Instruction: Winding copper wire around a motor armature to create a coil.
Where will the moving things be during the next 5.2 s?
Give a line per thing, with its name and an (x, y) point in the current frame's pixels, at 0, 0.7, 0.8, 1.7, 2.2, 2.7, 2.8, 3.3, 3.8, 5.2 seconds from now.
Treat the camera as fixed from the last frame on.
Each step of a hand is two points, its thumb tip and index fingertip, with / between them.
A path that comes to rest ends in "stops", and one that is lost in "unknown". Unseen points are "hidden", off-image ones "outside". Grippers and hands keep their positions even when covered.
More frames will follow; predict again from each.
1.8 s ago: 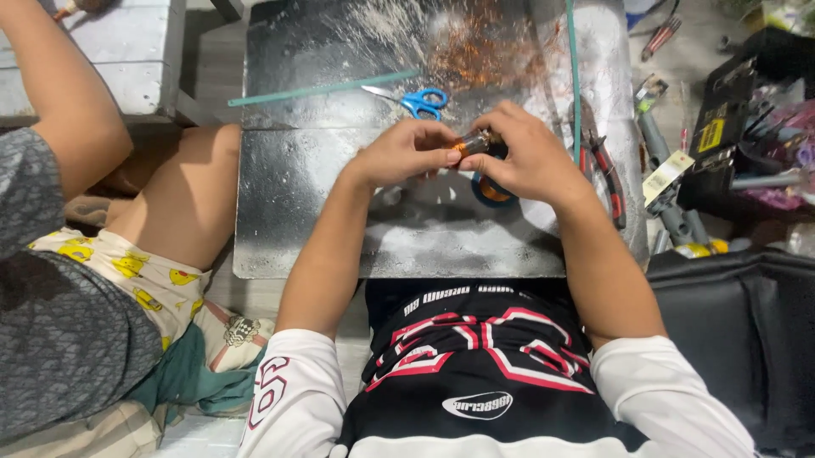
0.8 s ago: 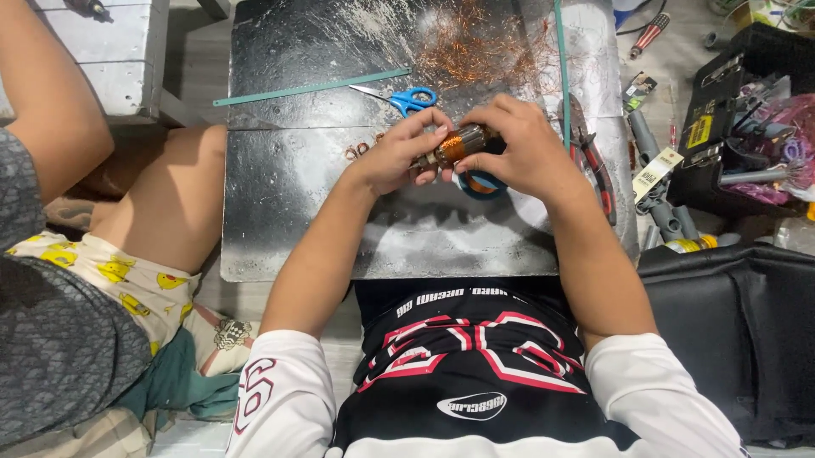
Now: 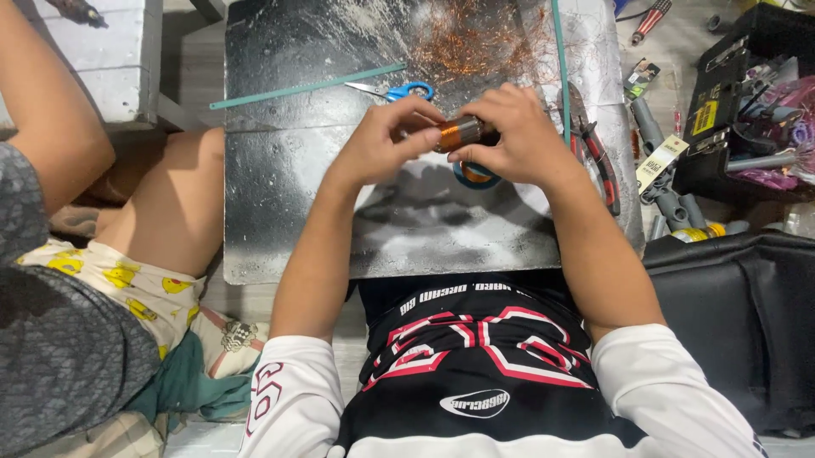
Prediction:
copper-wound motor armature: (461, 132) (458, 136) (458, 136) (452, 135) (444, 132) (435, 120) (435, 119) (428, 109) (432, 115) (445, 134)
left hand: (439, 142)/(444, 121) (442, 132)/(446, 125) (440, 129)/(439, 129) (438, 140)/(436, 132) (428, 116)/(421, 128) (417, 105)/(415, 119) (418, 105)/(419, 121) (406, 94)/(425, 107) (421, 109)/(427, 118) (431, 122)/(443, 134)
right hand: (450, 162)/(460, 128) (444, 160)/(460, 121) (444, 161)/(460, 120) (442, 163)/(453, 89) (437, 161)/(473, 57) (442, 151)/(452, 76) (443, 150)/(451, 81) (441, 150)/(448, 90) (443, 148)/(447, 97) (438, 163)/(450, 91)

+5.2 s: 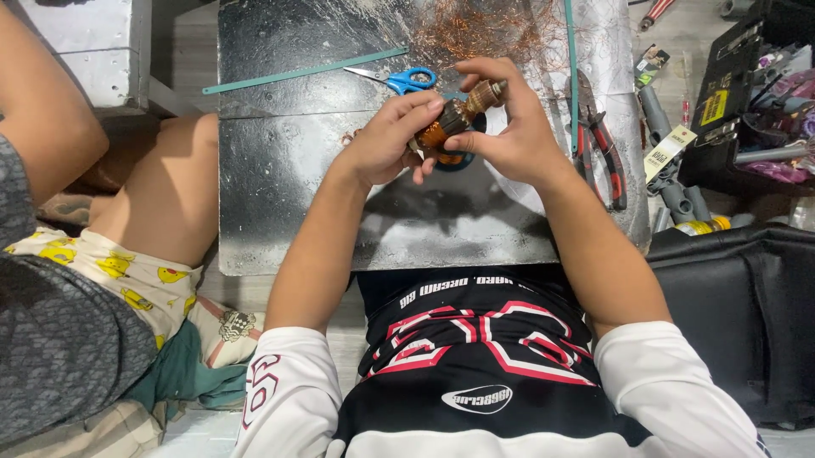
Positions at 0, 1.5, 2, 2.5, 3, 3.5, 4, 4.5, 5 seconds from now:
copper-wound motor armature: (452, 118) (431, 110) (412, 108) (403, 109) (391, 104) (354, 83) (339, 73) (324, 58) (302, 51)
blue spool of copper wire: (451, 153) (451, 153) (434, 146) (439, 147) (483, 165) (495, 171) (533, 191) (541, 191) (561, 215)
left hand: (438, 105)/(450, 119) (424, 134)/(415, 112) (401, 127)/(396, 108) (391, 129)/(387, 105) (375, 126)/(372, 101) (343, 102)/(345, 81) (331, 92)/(333, 69) (317, 78)/(325, 43) (292, 65)/(300, 31)
right hand: (444, 149)/(459, 72) (460, 151)/(449, 93) (447, 151)/(450, 130) (457, 148)/(466, 144) (490, 156)/(507, 161) (516, 170)/(524, 175) (557, 187)/(571, 192) (544, 196)/(566, 195) (573, 202)/(598, 204)

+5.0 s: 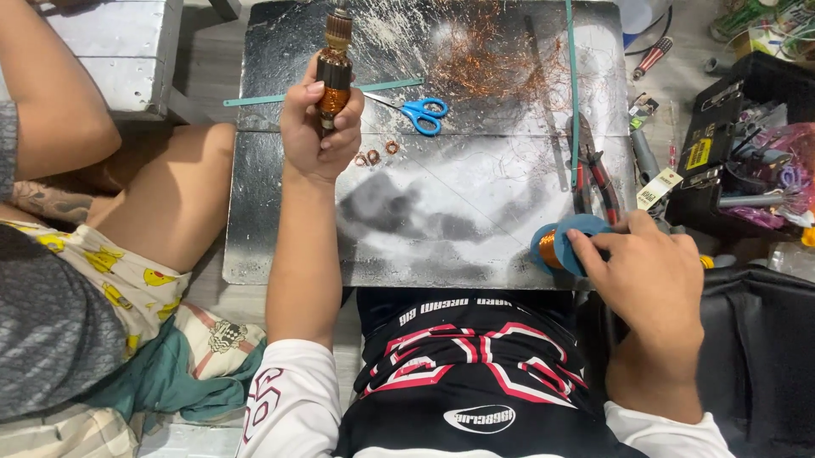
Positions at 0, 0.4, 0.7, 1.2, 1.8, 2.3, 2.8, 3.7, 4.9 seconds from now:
copper-wound motor armature: (335, 74) (337, 68) (349, 75) (376, 86) (393, 84) (389, 92) (401, 105) (405, 124) (415, 116)
left hand: (324, 86)/(336, 56) (329, 78)/(339, 63) (344, 83)/(339, 79) (368, 77)/(378, 83) (372, 72)/(400, 70) (384, 89)/(388, 86) (386, 83)/(418, 92) (399, 82)/(414, 118) (418, 108)/(417, 106)
right hand: (577, 234)/(599, 237) (482, 182)/(495, 145) (384, 120)/(388, 139) (411, 102)/(444, 140) (420, 107)/(449, 141) (410, 114)/(442, 149) (413, 122)/(432, 151) (428, 143)/(444, 171) (436, 136)/(467, 158)

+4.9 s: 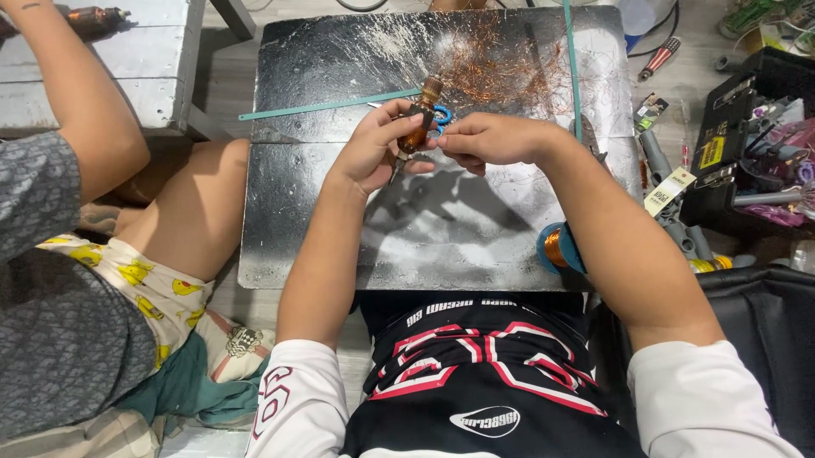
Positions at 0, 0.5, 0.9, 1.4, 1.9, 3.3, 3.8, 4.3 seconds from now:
copper-wound motor armature: (418, 123) (427, 122) (431, 125) (436, 121) (437, 118) (440, 119) (441, 118) (449, 123)
left hand: (421, 116)/(420, 114) (415, 115)/(426, 102) (418, 115)/(429, 113) (421, 130)/(431, 111) (424, 122)/(438, 105) (416, 132)/(430, 108) (435, 132)/(440, 104) (429, 114)/(444, 103)
right hand: (439, 142)/(470, 162) (439, 145)/(466, 165) (441, 145)/(454, 165) (443, 138)/(455, 160) (442, 131)/(453, 157) (460, 142)/(459, 152) (454, 143)/(454, 157) (467, 163)/(470, 179)

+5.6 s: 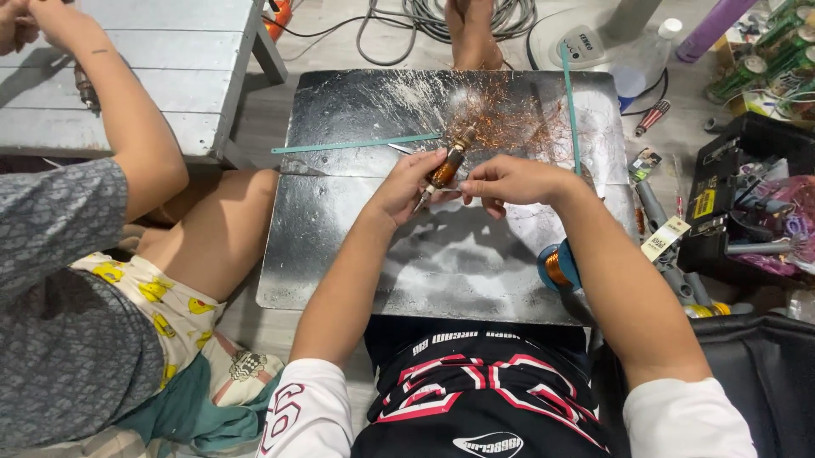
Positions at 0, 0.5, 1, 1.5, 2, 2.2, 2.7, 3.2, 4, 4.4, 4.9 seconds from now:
copper-wound motor armature: (451, 162) (449, 169) (455, 173) (457, 179) (458, 182) (458, 184) (464, 180) (461, 182) (467, 182) stops
left hand: (441, 153)/(446, 159) (461, 177)/(461, 176) (454, 180)/(458, 162) (447, 171)/(457, 158) (442, 166)/(456, 158) (441, 164)/(453, 153) (453, 172)/(459, 167) (454, 175)/(459, 183) (460, 169)/(452, 200) (455, 169)/(457, 189) (456, 174)/(465, 169)
right hand: (463, 187)/(471, 208) (460, 194)/(467, 204) (463, 198)/(467, 205) (461, 199)/(484, 199) (454, 206)/(449, 164) (451, 199)/(450, 181) (460, 179)/(468, 174) (457, 185)/(462, 172) (456, 194)/(457, 175) (471, 203)/(452, 171) (474, 207)/(457, 175)

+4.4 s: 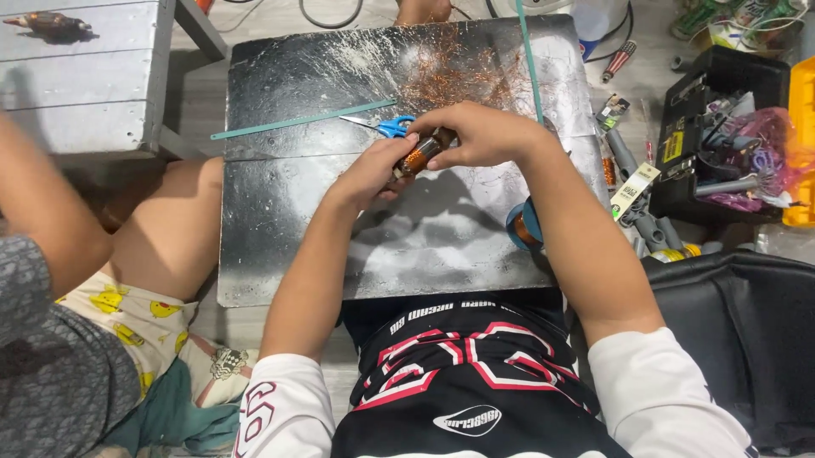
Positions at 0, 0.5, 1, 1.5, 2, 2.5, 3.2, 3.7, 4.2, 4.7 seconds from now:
copper-wound motor armature: (424, 151) (430, 153) (436, 150) (442, 154) (432, 129) (429, 138) (404, 121) (392, 116) (396, 115) (401, 126)
left hand: (412, 134)/(418, 155) (415, 139)/(426, 132) (429, 163)/(436, 154) (429, 145)/(434, 145) (415, 128)/(424, 120) (417, 135)/(413, 137) (390, 112)/(404, 120) (376, 109)/(392, 105) (377, 107)/(404, 116) (385, 112)/(405, 117)
right hand: (432, 169)/(409, 136) (436, 173)/(416, 140) (441, 172)/(422, 149) (432, 123)/(428, 116) (459, 42)/(449, 60) (436, 65)/(433, 62) (440, 72)/(438, 124) (405, 138)/(413, 141) (411, 144)/(417, 157) (420, 144)/(436, 158)

